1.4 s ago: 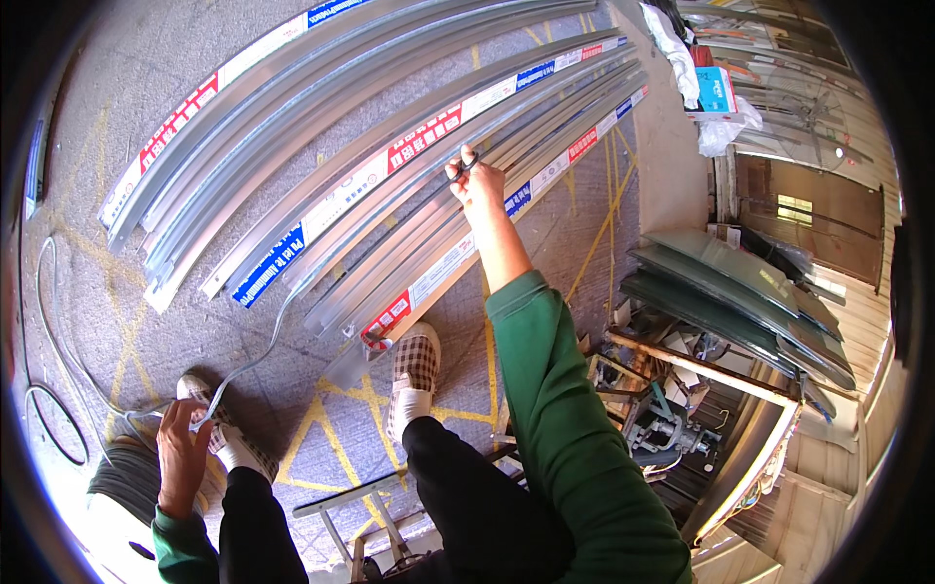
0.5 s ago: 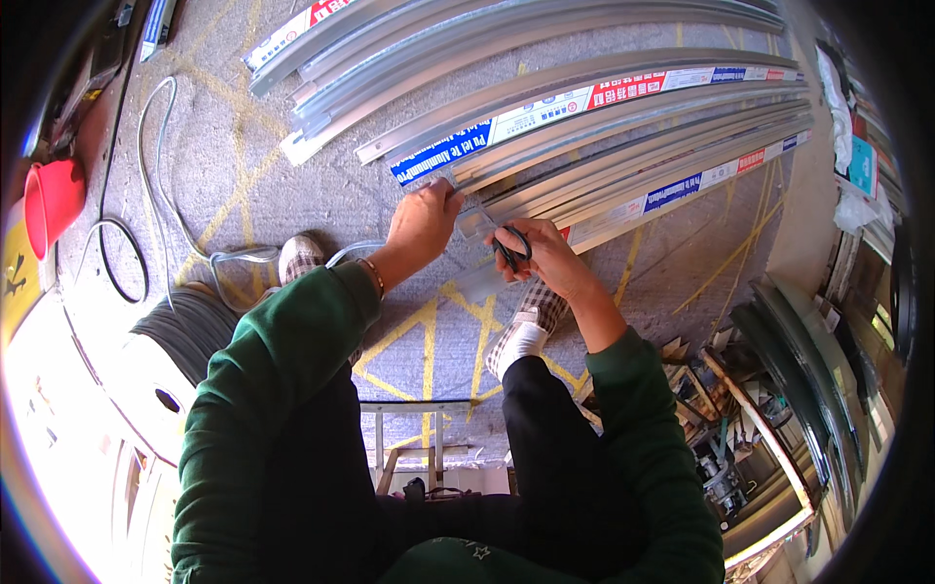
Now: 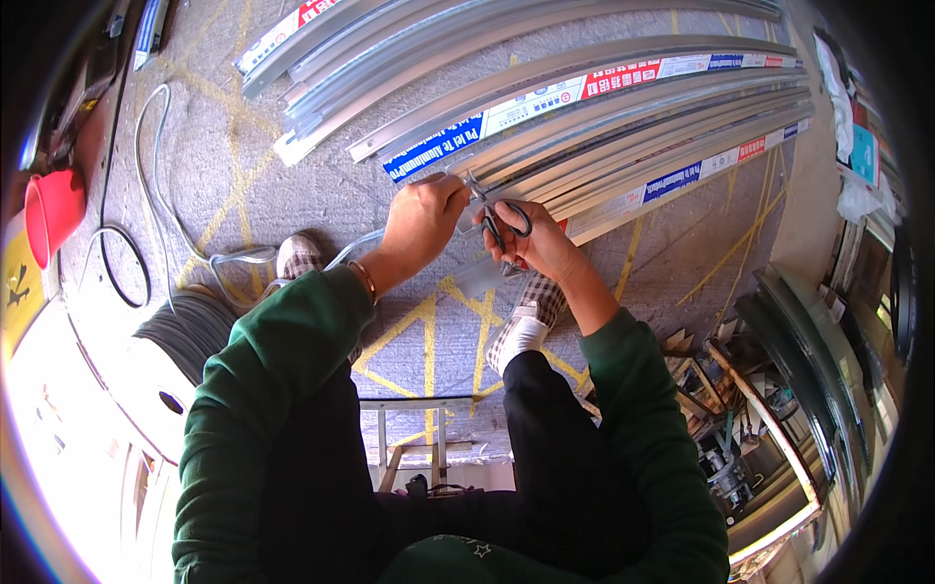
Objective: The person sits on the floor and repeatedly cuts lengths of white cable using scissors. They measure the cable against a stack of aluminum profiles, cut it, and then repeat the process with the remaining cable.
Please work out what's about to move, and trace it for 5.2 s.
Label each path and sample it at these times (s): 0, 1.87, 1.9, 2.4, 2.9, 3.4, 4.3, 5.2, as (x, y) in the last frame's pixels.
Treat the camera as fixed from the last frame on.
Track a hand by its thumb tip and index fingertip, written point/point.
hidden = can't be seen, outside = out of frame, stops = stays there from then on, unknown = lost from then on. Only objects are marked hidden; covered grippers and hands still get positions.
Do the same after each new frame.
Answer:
black-handled scissors: (492, 212) (521, 232) (514, 235) (363, 252) (709, 112) (410, 275) (546, 277) (555, 275)
grey-white cable strip: (355, 245) (299, 289) (299, 289) (330, 250) (246, 194) (385, 336) (358, 170) (425, 271)
left hand: (464, 195)/(458, 198) (220, 253)/(215, 241) (220, 252)/(216, 241) (300, 251)/(292, 245) (212, 247)/(212, 237) (370, 348)/(380, 325) (231, 205)/(227, 172) (373, 271)/(366, 263)
right hand: (499, 202)/(481, 223) (508, 244)/(502, 224) (498, 252)/(494, 231) (349, 282)/(346, 243) (687, 108)/(694, 101) (394, 300)/(394, 279) (526, 295)/(528, 270) (542, 288)/(545, 269)

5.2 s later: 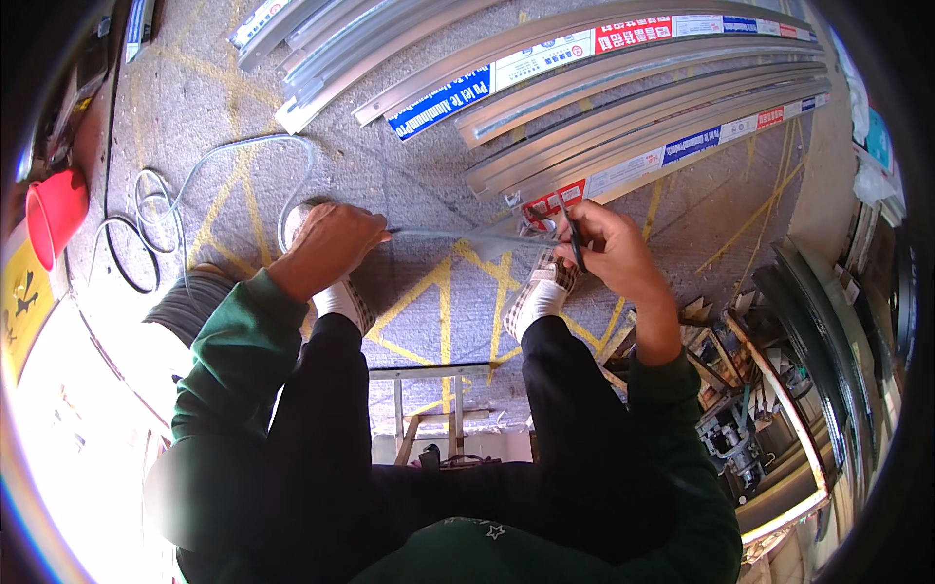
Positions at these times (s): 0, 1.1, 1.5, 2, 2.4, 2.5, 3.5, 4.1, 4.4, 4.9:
black-handled scissors: (574, 237) (545, 215) (545, 214) (544, 215) (542, 217) (542, 217) (540, 219) (511, 223) (513, 223) (610, 183)
grey-white cable strip: (438, 234) (276, 210) (280, 203) (280, 205) (279, 205) (280, 205) (280, 207) (282, 205) (282, 204) (293, 193)
left hand: (384, 237)/(376, 229) (466, 207)/(470, 208) (462, 202)/(465, 203) (462, 199)/(464, 201) (462, 200)/(463, 200) (462, 200)/(463, 200) (464, 195)/(465, 198) (473, 194)/(470, 194) (474, 196)/(468, 194) (462, 210)/(457, 206)
right hand: (561, 251)/(563, 230) (529, 227)/(535, 208) (527, 227)/(528, 202) (530, 227)/(529, 203) (527, 226)/(526, 203) (528, 226)/(525, 204) (526, 227)/(522, 209) (513, 214)/(492, 233) (516, 209)/(497, 230) (623, 166)/(602, 172)

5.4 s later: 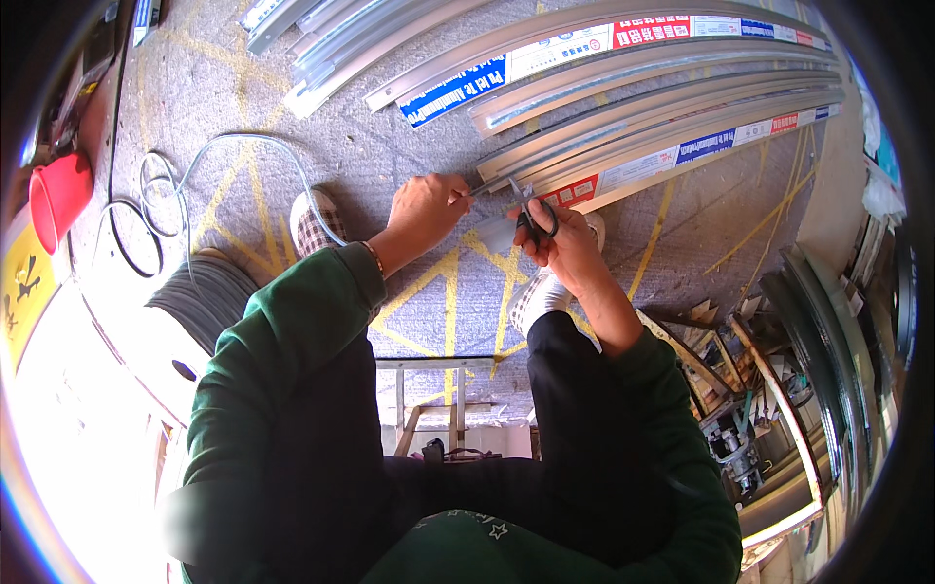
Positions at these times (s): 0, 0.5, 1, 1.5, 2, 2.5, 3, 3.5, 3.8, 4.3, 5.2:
black-handled scissors: (529, 212) (676, 137) (544, 205) (672, 148) (553, 201) (619, 168) (585, 197) (558, 203) (611, 177) (642, 157) (619, 166)
grey-white cable strip: (304, 178) (315, 184) (316, 183) (324, 215) (329, 231) (324, 239) (290, 229) (284, 214) (330, 199) (343, 191) (344, 191)
right hand: (536, 200)/(514, 216) (688, 121)/(668, 122) (553, 190)/(533, 208) (679, 130)/(660, 131) (565, 188)/(541, 204) (629, 156)/(609, 161) (597, 182)/(570, 197) (566, 185)/(545, 196) (619, 159)/(600, 168) (656, 144)/(632, 149) (627, 154)/(605, 163)

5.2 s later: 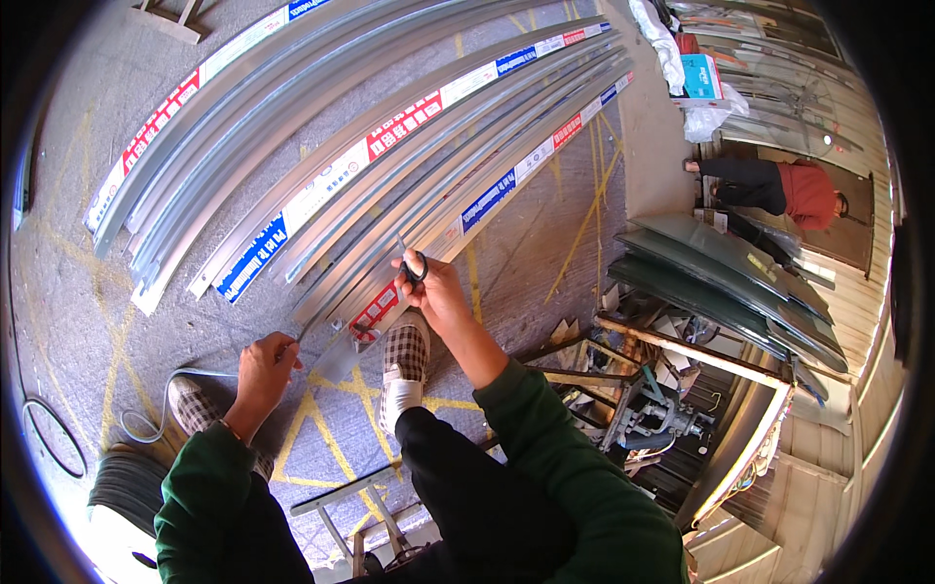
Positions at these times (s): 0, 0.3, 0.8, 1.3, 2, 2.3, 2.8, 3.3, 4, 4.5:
black-handled scissors: (411, 263) (437, 230) (457, 204) (463, 204) (356, 344) (344, 337) (347, 345) (334, 335) (427, 335) (413, 349)
grey-white cable strip: (202, 371) (197, 366) (203, 376) (201, 375) (195, 380) (192, 382) (188, 385) (187, 385) (195, 378) (222, 381)
long aluminum profile: (446, 172) (446, 172) (446, 172) (446, 172) (446, 172) (446, 172) (446, 172) (446, 172) (425, 190) (398, 230)
left hand: (294, 347)/(294, 350) (281, 347)/(280, 346) (302, 352)/(301, 353) (300, 342)/(301, 346) (302, 331)/(308, 333) (297, 334)/(307, 334) (293, 337)/(304, 334) (291, 337)/(303, 332) (297, 347)/(302, 352) (328, 343)/(327, 340)
right hand: (412, 250)/(399, 266) (440, 213)/(427, 227) (460, 185)/(449, 199) (470, 182)/(454, 193) (354, 340)/(347, 356) (346, 335)/(334, 346) (358, 344)/(338, 358) (352, 324)/(329, 352) (443, 328)/(413, 337) (426, 343)/(399, 354)

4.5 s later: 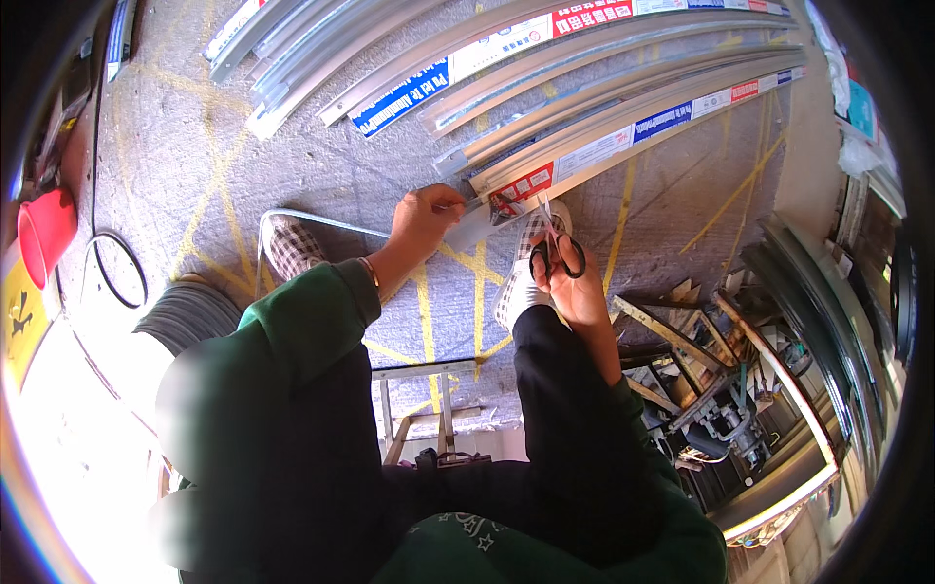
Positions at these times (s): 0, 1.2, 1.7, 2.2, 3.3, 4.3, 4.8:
black-handled scissors: (554, 239) (513, 228) (514, 229) (513, 229) (509, 223) stops
grey-white cable strip: (329, 222) (344, 212) stops
left hand: (459, 209)/(459, 206) (466, 195)/(462, 194) (468, 198)/(465, 198) (465, 198)/(463, 198) (468, 195)/(466, 198) stops
right hand: (571, 236)/(537, 240) (521, 222)/(498, 236) (522, 222)/(499, 237) (521, 222)/(500, 238) (520, 214)/(497, 232) stops

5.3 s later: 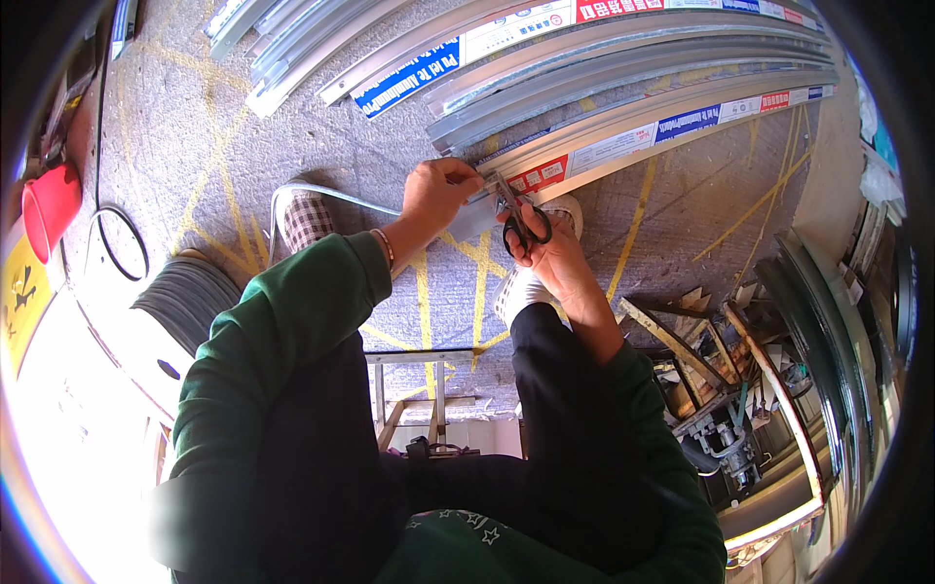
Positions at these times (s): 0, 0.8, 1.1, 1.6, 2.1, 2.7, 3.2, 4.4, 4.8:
black-handled scissors: (517, 213) (517, 213) (523, 213) (597, 167) (608, 164) (646, 145) (684, 124) (644, 141) (598, 164)
grey-white cable strip: (343, 196) (347, 194) (347, 195) (478, 197) (350, 262) (191, 94) (323, 312) (350, 171) (338, 221)
spool of grey cable: (178, 317) (178, 317) (178, 317) (178, 317) (178, 317) (183, 330) (199, 317) (193, 310) (191, 305)
left hand: (479, 182)/(474, 179) (485, 181)/(476, 180) (489, 181)/(476, 179) (466, 190)/(456, 198) (271, 332)/(266, 337) (132, 144)/(143, 159) (297, 398)/(293, 401) (157, 296)/(145, 285) (289, 350)/(276, 332)
right hand: (533, 205)/(505, 219) (534, 202)/(505, 213) (534, 201)/(510, 212) (610, 155)/(586, 159) (622, 156)/(598, 150) (657, 135)/(635, 131) (692, 112)/(670, 106) (661, 130)/(629, 126) (617, 152)/(584, 152)

